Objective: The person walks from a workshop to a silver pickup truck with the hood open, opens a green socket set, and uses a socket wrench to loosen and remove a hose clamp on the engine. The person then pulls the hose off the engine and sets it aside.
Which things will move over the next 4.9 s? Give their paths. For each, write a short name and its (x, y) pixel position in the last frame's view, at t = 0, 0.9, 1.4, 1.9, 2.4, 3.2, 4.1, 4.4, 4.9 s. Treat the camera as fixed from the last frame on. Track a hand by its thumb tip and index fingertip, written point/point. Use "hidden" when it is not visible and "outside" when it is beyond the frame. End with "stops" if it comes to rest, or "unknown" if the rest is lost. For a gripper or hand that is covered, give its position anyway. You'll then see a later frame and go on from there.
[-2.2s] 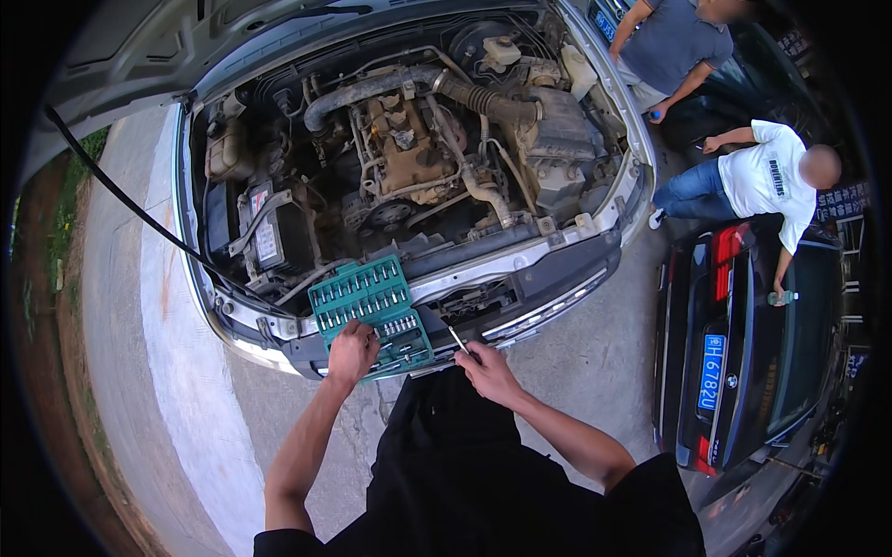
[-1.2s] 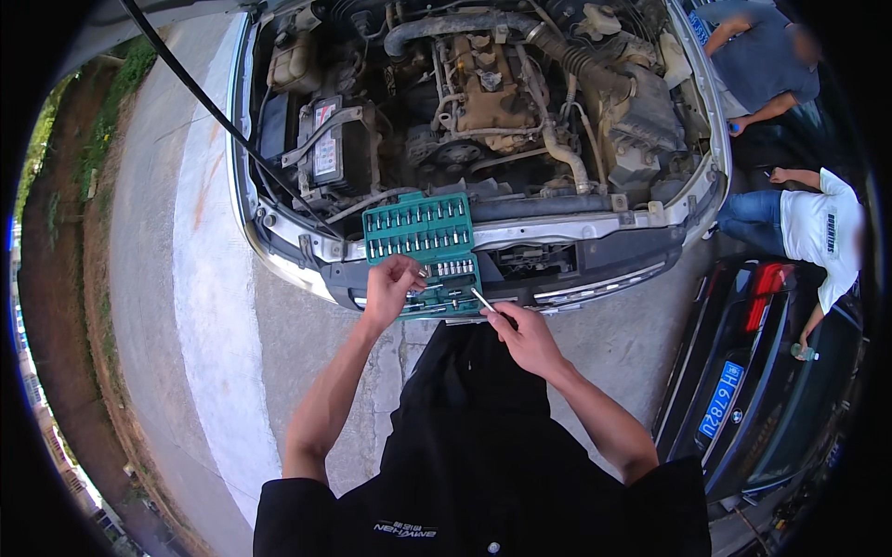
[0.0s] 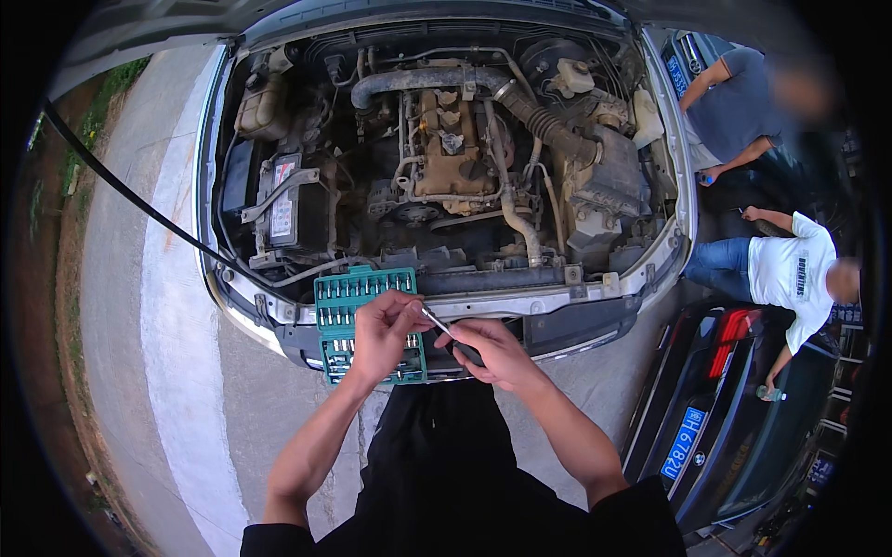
black-handled socket driver: (457, 343) (493, 59) (490, 57) (487, 57) (480, 59) (487, 59) (357, 356) (330, 382) (333, 394)
left hand: (413, 303)/(421, 300) (251, 347)/(255, 356) (250, 344)/(259, 355) (243, 346)/(256, 360) (241, 352)/(255, 362) (246, 342)/(257, 359) (329, 366)/(325, 358) (330, 386)/(350, 398) (339, 398)/(346, 405)
right hand: (457, 326)/(443, 341) (482, 54)/(495, 53) (478, 53)/(489, 54) (476, 48)/(478, 52) (480, 38)/(487, 55) (475, 51)/(475, 54) (346, 371)/(352, 362) (400, 365)/(396, 351) (393, 357)/(392, 344)

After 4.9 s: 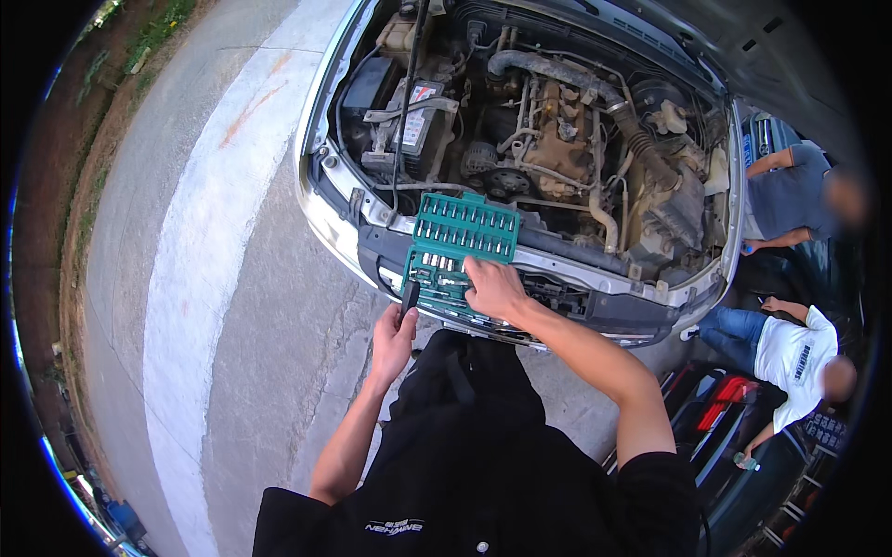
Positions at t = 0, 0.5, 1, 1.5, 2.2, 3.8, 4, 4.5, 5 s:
black-handled socket driver: (407, 304) (428, 293) (465, 313) (480, 329) (494, 320) (611, 78) stops
small chrome ratchet wrench: (453, 283) (504, 253) (538, 311) (536, 314) (567, 322) (622, 68) stops
left hand: (414, 308)/(414, 319) (437, 302)/(429, 298) (475, 326)/(471, 307) (475, 330)/(476, 358) (495, 303)/(473, 348) (566, 264)/(558, 250) (573, 247)/(565, 236) (584, 107)/(582, 106) (603, 79)/(604, 73)
right hand: (473, 289)/(477, 275) (507, 226)/(498, 279) (540, 278)/(560, 329) (535, 296)/(560, 329) (553, 299)/(539, 347) (608, 66)/(620, 72) stops

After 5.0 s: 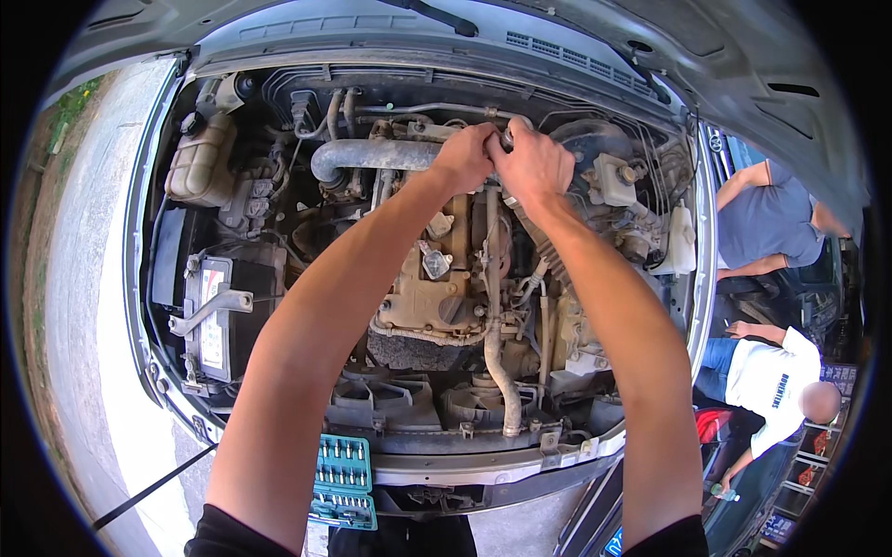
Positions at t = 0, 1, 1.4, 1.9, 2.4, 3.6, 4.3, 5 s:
black-handled socket driver: (500, 142) (493, 146) (499, 150) (499, 148) (514, 154) (512, 146) stops
small chrome ratchet wrench: (510, 141) (522, 153) (527, 158) (514, 141) (525, 147) (541, 154) (530, 136) (532, 136)
left hand: (491, 156)/(494, 140) (505, 167)/(502, 154) (503, 165)/(495, 156) (502, 167)/(499, 150) (521, 174)/(513, 155) (515, 162)/(515, 142) (512, 170)/(506, 158) (512, 163)/(504, 149)
right hand: (491, 137)/(513, 138) (500, 152)/(496, 142) (523, 159)/(528, 148) (501, 167)/(514, 162) (537, 147)/(532, 138) (531, 165)/(524, 160) (545, 140)/(538, 129) (542, 157)/(534, 150)

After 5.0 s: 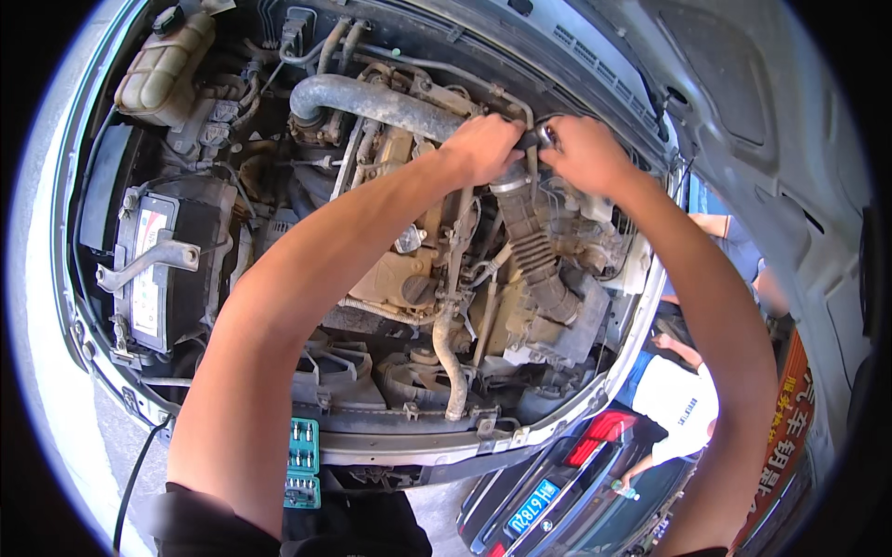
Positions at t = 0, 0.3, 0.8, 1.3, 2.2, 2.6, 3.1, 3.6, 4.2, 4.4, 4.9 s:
small chrome ratchet wrench: (549, 136) (550, 139) (550, 145) (561, 171) (552, 145) (547, 131) (546, 133) (553, 138) (543, 139) (554, 144) (582, 158)
left hand: (517, 155)/(512, 137) (516, 155)/(509, 140) (520, 158)/(515, 143) (520, 159)/(519, 142) (517, 157)/(514, 138) (524, 159)/(514, 141) (515, 148)/(507, 134) (515, 159)/(513, 141) (510, 165)/(502, 153) (495, 152)/(495, 147) (463, 157)/(464, 156)
right hand: (552, 161)/(545, 150) (561, 155)/(555, 142) (556, 149)/(551, 137) (547, 166)/(548, 159) (543, 163)/(538, 153) (556, 138)/(548, 127) (541, 155)/(538, 147) (548, 161)/(547, 151) (536, 150)/(543, 140) (514, 141)/(531, 144) (525, 152)/(516, 140)

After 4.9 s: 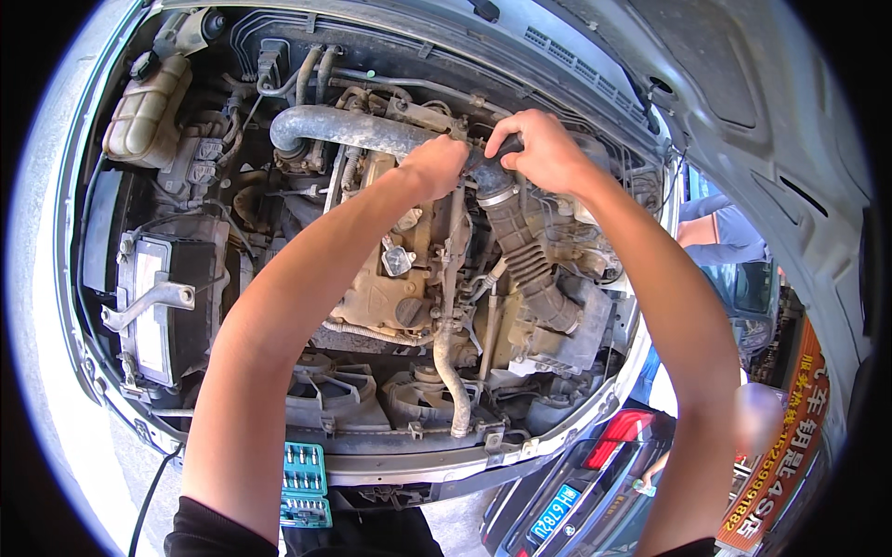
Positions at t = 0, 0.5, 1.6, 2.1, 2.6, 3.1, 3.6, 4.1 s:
black-handled socket driver: (503, 148) (544, 173) (423, 419) (401, 422) (283, 475) (272, 473) hidden hidden
small chrome ratchet wrench: (561, 165) (589, 177) (471, 460) (446, 474) (330, 511) (314, 521) (314, 506) (314, 506)
small chrome socket: hidden (480, 168) (372, 420) (347, 414) (240, 466) (230, 466) hidden hidden
left hand: (447, 174)/(449, 172) (454, 170)/(453, 166) (261, 488)/(258, 481) (299, 514)/(301, 510) (221, 494)/(213, 483) (219, 474)/(214, 468) (243, 441)/(235, 430) (304, 212)/(305, 170)
right hand: (506, 164)/(496, 152) (552, 186)/(549, 169) (455, 410)/(440, 410) (433, 419)/(418, 416) (307, 476)/(299, 469) (300, 483)/(297, 470) (462, 289)/(461, 282) (502, 189)/(523, 174)

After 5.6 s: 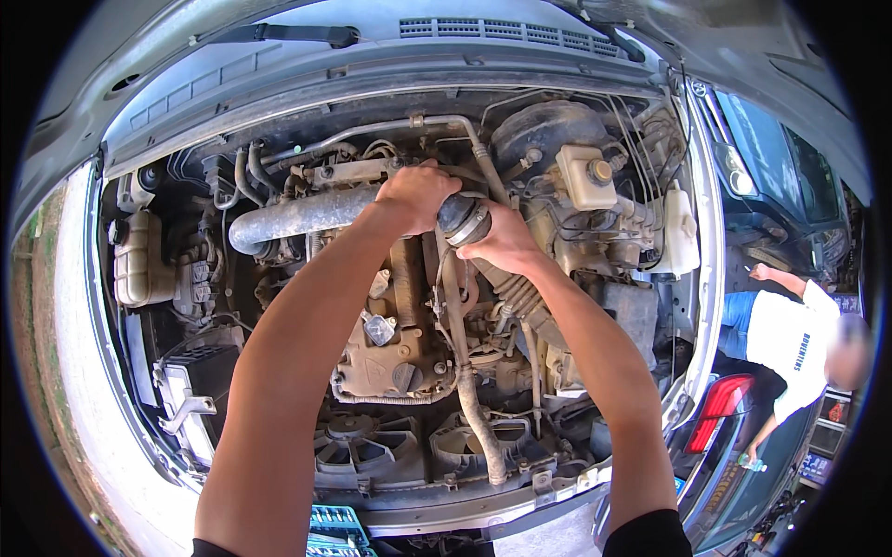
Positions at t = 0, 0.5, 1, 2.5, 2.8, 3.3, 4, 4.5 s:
left hand: (425, 216)/(447, 196) (426, 215)/(446, 196) (423, 214)/(446, 195) (428, 215)/(445, 195) (427, 208)/(443, 183) (313, 238)/(303, 201) (319, 233)/(310, 205) (323, 233)/(316, 207)
right hand: (462, 254)/(465, 217) (464, 256)/(465, 224) (469, 261)/(472, 234) (478, 260)/(478, 241) (477, 255)/(489, 231) (443, 229)/(456, 179) (434, 206)/(436, 175) (408, 164)/(409, 157)

